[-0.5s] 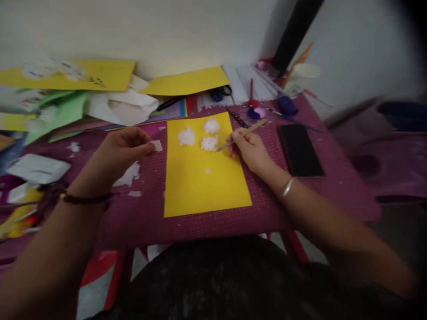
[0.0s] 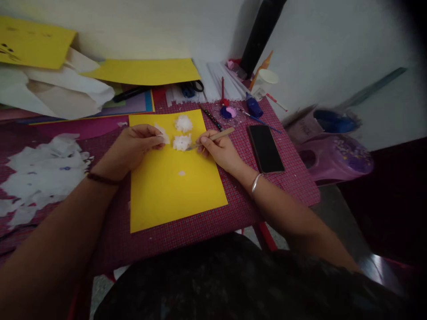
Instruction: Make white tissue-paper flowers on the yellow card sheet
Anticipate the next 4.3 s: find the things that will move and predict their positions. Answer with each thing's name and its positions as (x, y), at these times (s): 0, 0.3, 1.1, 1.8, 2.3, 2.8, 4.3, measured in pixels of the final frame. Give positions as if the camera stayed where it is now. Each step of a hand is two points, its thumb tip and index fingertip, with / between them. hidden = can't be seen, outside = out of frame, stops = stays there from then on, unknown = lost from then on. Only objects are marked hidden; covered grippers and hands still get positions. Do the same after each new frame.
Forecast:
thin tan craft tool with grey tip: (211, 139) (212, 137) (212, 138) (196, 169) (207, 142) (207, 142) (217, 137)
small white tissue piece: (165, 140) (172, 154) (183, 149) (182, 147) hidden hidden hidden
left hand: (167, 141)/(160, 139) (171, 153)/(168, 154) (181, 149)/(178, 150) (176, 145)/(174, 145) (81, 129)/(81, 136) unknown
right hand: (195, 134)/(198, 144) (194, 132)/(196, 141) (194, 133)/(196, 146) (190, 164)/(189, 170) (194, 136)/(198, 150) (194, 137)/(197, 151) (201, 126)/(205, 141)

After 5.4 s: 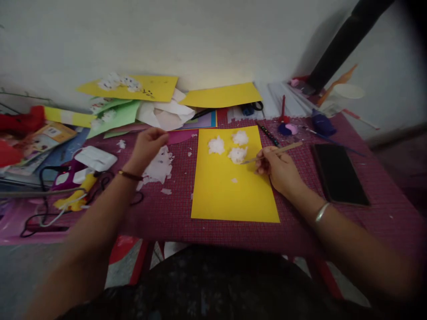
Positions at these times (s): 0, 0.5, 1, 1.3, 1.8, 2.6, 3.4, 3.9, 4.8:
thin tan craft tool with grey tip: (272, 153) (272, 154) (272, 154) (272, 153) (266, 160) (269, 156) (247, 178) (247, 179) (273, 156)
small white tissue piece: hidden hidden hidden (161, 139) (222, 155) (238, 161) (236, 156) (236, 157) hidden
left hand: (173, 138)/(170, 140) (156, 143)/(155, 144) unknown
right hand: (261, 146)/(261, 156) (257, 148)/(258, 158) (257, 148)/(258, 158) (257, 148)/(257, 158) (250, 156)/(250, 163) (256, 150)/(256, 155) (243, 177)/(237, 177) (244, 175)/(236, 174) (260, 148)/(255, 162)

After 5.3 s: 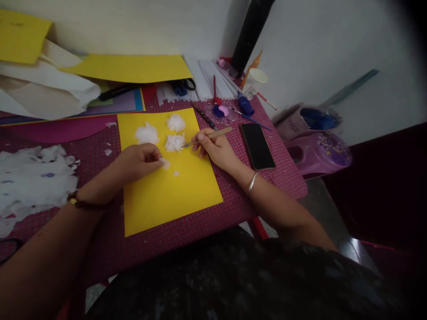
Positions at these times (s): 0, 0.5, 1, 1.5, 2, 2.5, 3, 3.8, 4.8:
thin tan craft tool with grey tip: (207, 138) (205, 135) (207, 135) (203, 139) (200, 146) (192, 166) (201, 158) (222, 130) (219, 134)
small white tissue square: (165, 164) (163, 152) (181, 147) (181, 147) (178, 148) hidden hidden hidden hidden
left hand: (164, 162)/(156, 164) (164, 151)/(159, 152) (176, 151)/(174, 153) (175, 150)/(174, 151) (175, 153)/(176, 150) (159, 134)/(154, 133) (161, 133)/(154, 134) (188, 148)/(191, 149) (173, 159)/(177, 152)
right hand: (192, 131)/(193, 143) (191, 131)/(190, 140) (193, 127)/(194, 139) (188, 136)/(190, 144) (188, 146)/(183, 150) (186, 167)/(183, 166) (188, 158)/(182, 160) (214, 124)/(206, 134) (209, 129)/(201, 136)

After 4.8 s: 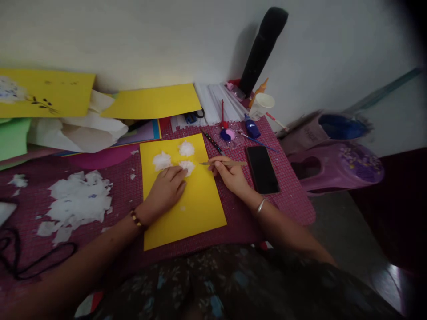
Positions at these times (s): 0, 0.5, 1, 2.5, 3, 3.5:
thin tan craft tool with grey tip: (223, 164) (212, 162) (209, 160) (212, 156) (209, 158) (206, 164)
left hand: (184, 181)/(187, 173) (184, 180)/(189, 175) (184, 180)/(189, 175) (184, 179)/(189, 174) (185, 180)/(189, 175) (166, 183)/(171, 183)
right hand: (214, 161)/(208, 163) (204, 161)/(201, 162) (196, 157)/(199, 163) (201, 152)/(201, 158) (200, 156)/(199, 162) (195, 164)/(195, 169)

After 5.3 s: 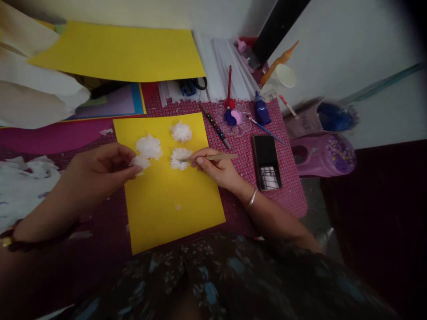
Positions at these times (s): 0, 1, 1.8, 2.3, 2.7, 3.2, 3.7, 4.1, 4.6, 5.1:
thin tan craft tool with grey tip: (208, 158) (206, 164) (206, 165) (204, 166) (191, 173) (218, 150) (218, 149) (220, 150) (222, 155) (220, 155)
small white tissue piece: hidden (152, 152) (183, 165) (183, 165) (177, 164) hidden hidden hidden hidden hidden
right hand: (195, 160)/(190, 164) (192, 166)/(187, 170) (191, 165)/(186, 169) (188, 165)/(184, 168) (179, 170)/(181, 173) (211, 141)/(205, 151) (213, 139)/(211, 151) (214, 134)/(213, 150) (211, 145)/(211, 154) (210, 148)/(210, 155)

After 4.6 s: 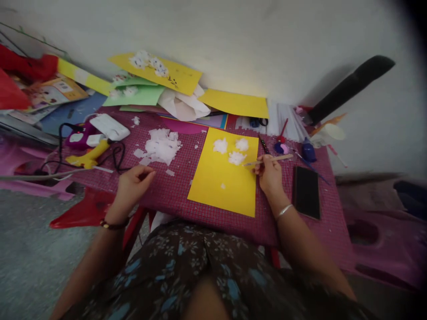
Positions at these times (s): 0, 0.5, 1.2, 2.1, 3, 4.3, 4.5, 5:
thin tan craft tool with grey tip: (268, 161) (267, 160) (268, 160) (255, 166) (249, 167) (256, 162) (256, 160) (262, 159)
small white tissue piece: hidden hidden (168, 150) (239, 162) (235, 167) (237, 157) (236, 156) hidden
left hand: (154, 172)/(154, 175) (166, 163)/(165, 164) (170, 154)/(162, 153) (238, 162)/(233, 167) (235, 157)/(233, 162) (226, 148)/(218, 151) (226, 149)/(219, 152) (223, 146)/(218, 155)
right hand: (263, 150)/(259, 159) (262, 152)/(258, 160) (261, 152)/(257, 160) (241, 164)/(247, 165) (238, 168)/(243, 168) (246, 156)/(238, 162) (247, 155)/(239, 158) (255, 152)/(246, 158)

